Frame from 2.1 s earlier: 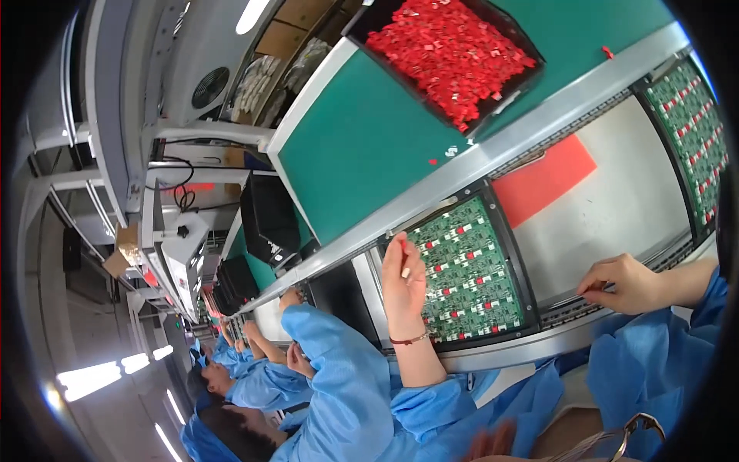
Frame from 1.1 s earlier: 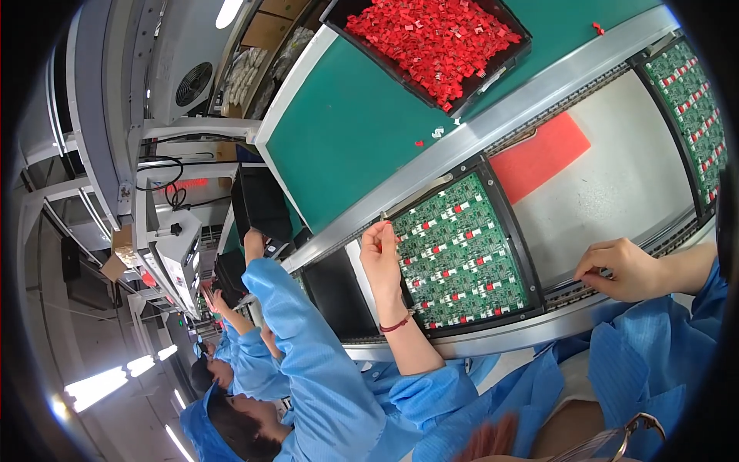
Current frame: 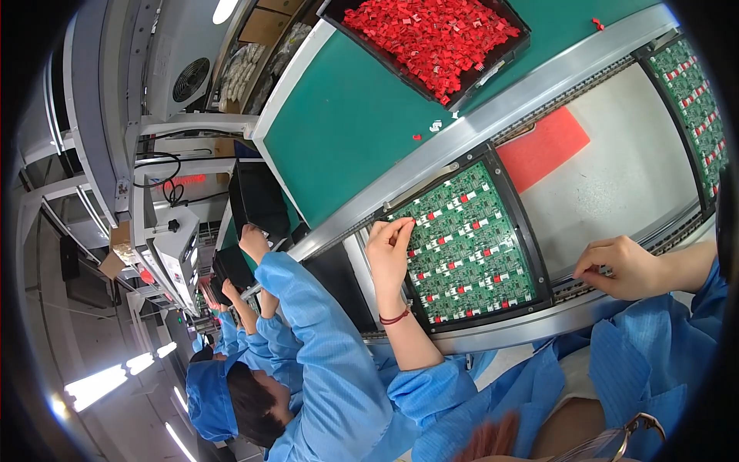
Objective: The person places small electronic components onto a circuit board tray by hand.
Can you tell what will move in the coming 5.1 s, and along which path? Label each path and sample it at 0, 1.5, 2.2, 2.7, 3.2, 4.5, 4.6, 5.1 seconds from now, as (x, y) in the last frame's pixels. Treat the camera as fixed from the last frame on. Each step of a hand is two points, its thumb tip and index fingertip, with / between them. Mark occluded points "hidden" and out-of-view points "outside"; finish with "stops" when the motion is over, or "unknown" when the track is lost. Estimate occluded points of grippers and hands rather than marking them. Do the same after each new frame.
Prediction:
handful of small red and white components: hidden (390, 235) (384, 242) (380, 244) (381, 247) (385, 246) (385, 248) (407, 253)
left hand: (411, 226)/(408, 220) (384, 227)/(381, 217) (373, 225)/(378, 205) (365, 225)/(372, 219) (367, 224)/(375, 217) (373, 226)/(382, 217) (375, 227)/(384, 218) (407, 233)/(412, 218)

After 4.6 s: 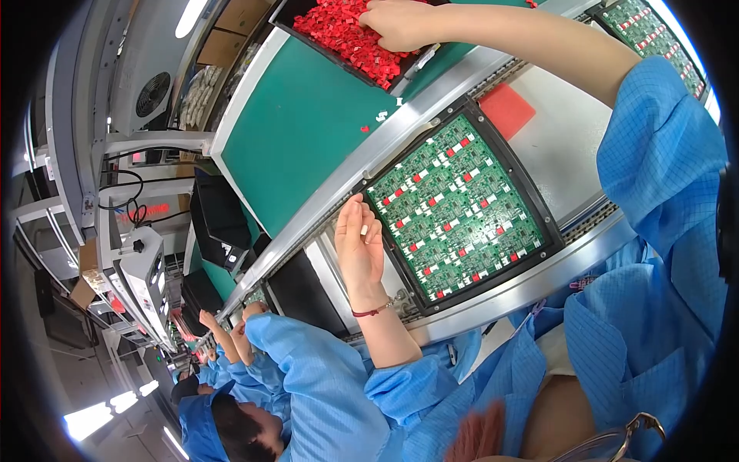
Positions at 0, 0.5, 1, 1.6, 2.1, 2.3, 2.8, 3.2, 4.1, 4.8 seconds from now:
handful of small red and white components: (364, 229) (389, 232) hidden hidden hidden hidden hidden (371, 235) hidden hidden
left hand: (350, 207)/(359, 195) (386, 209)/(388, 194) (397, 214)/(396, 200) (409, 221)/(406, 208) (413, 220)/(409, 214) (412, 220)/(407, 211) (383, 217)/(386, 202) (361, 217)/(364, 201) (354, 212)/(362, 202) (347, 214)/(358, 206)
right hand: (386, 36)/(380, 30) (372, 43)/(362, 36) (346, 36)/(339, 33) (375, 123)/(371, 120) (393, 158)/(388, 154) (405, 156)/(400, 153) (429, 154)/(408, 149) (430, 154)/(408, 149) (541, 105)/(547, 109) (550, 114)/(547, 115)

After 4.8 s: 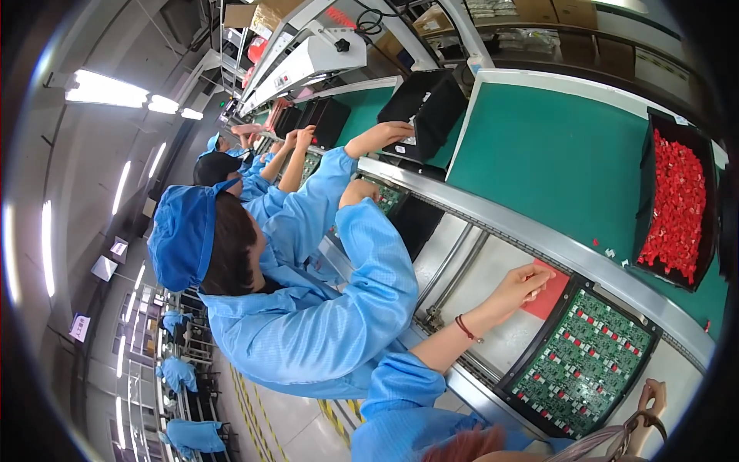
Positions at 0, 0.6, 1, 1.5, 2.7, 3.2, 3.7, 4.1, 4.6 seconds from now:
handful of small red and white components: hidden (512, 266) (572, 287) (571, 314) hidden hidden (566, 314) (568, 303) (564, 336)
left hand: (546, 275)/(553, 277) (515, 250)/(522, 243) (586, 272)/(591, 265) (584, 300)/(590, 294) (588, 346)/(597, 338) (591, 347)/(594, 341) (582, 298)/(590, 288) (573, 290)/(581, 283) (579, 322)/(590, 319)
right hand: (650, 385)/(650, 384) (614, 389)/(618, 399) (597, 405)/(627, 370) (674, 241)/(677, 229) (666, 241)/(666, 233) (678, 239)/(676, 227) (642, 351)/(640, 345) (638, 378)/(628, 373) (628, 379)/(624, 368)

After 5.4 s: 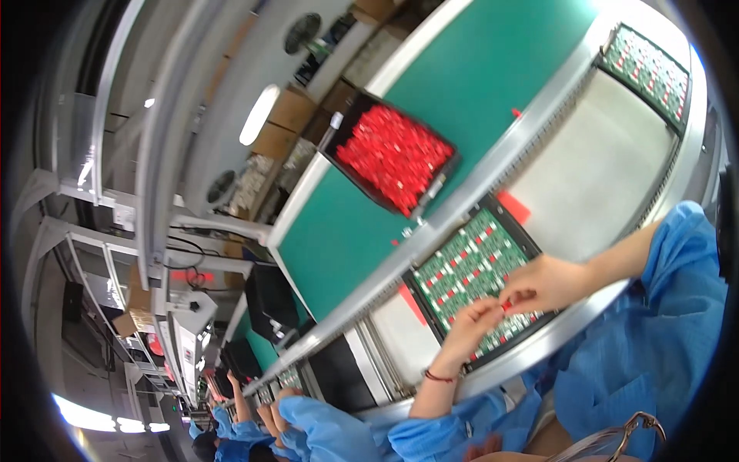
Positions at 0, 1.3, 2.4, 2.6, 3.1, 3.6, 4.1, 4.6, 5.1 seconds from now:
small red connector: (507, 305) hidden (507, 247) (505, 245) stops
left hand: (499, 310)/(505, 311) (412, 295)/(423, 292) (422, 297)/(430, 289) (425, 298)/(431, 290) (423, 300)/(429, 290) (440, 297)/(439, 290) (455, 318)/(455, 312) stops
right hand: (511, 317)/(506, 304) (506, 250)/(508, 243) (513, 250)/(512, 243) (513, 247)/(513, 241) (514, 247)/(513, 232) (519, 237)/(529, 228) (529, 233)/(523, 222) (528, 225)/(526, 223) (528, 226)/(526, 224)

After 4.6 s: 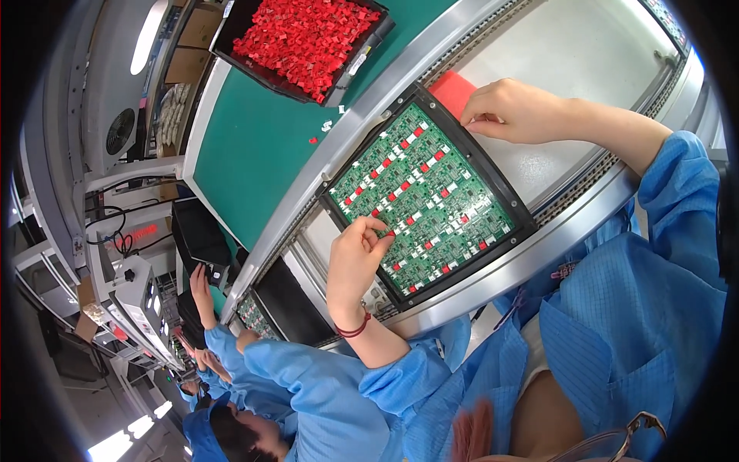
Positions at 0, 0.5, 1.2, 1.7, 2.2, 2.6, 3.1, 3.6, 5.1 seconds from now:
handful of small red and white components: hidden hidden hidden hidden hidden hidden hidden (382, 164) (377, 210)
left hand: (389, 240)/(384, 231) (389, 241)/(383, 236) (390, 244)/(388, 236) (371, 227)/(362, 221) (384, 189)/(367, 172) (370, 149)/(363, 126) (339, 148)/(366, 146) (358, 147)/(368, 143) (365, 186)/(367, 171)
right hand: (476, 129)/(473, 126) (476, 130)/(472, 128) (474, 133)/(473, 127) (473, 130)/(498, 120) (495, 134)/(492, 127) outside (351, 4)/outside (355, 8)/(343, 5) (524, 164)/(502, 159)

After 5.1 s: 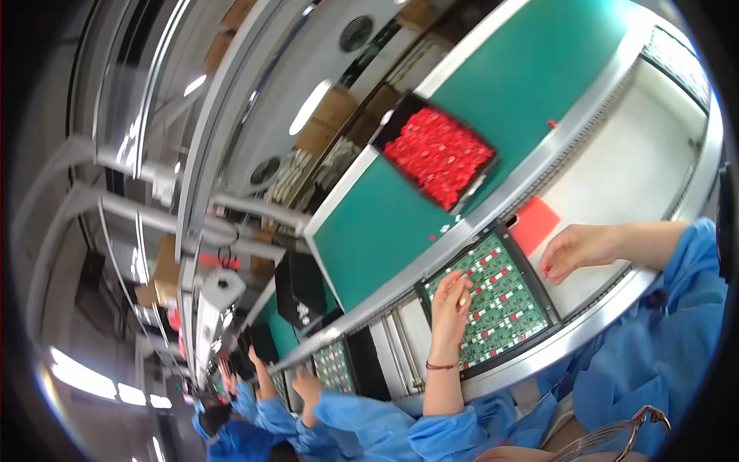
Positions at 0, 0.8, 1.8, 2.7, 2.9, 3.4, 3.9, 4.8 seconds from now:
small red connector: (546, 271) hidden (537, 278) (538, 281) (541, 286) (522, 286) stops
left hand: (458, 282)/(461, 273) (457, 289)/(458, 282) (482, 312)/(481, 306) (494, 315)/(488, 312) (497, 317)/(491, 313) (485, 315)/(481, 311) (486, 316)/(485, 311) (491, 316)/(489, 313)
right hand: (553, 271)/(541, 269) (550, 250)/(543, 254) (542, 276)/(539, 280) (542, 280)/(540, 280) (545, 282)/(542, 282) (528, 285)/(522, 286) (526, 289)/(517, 290) (520, 292)/(516, 289)

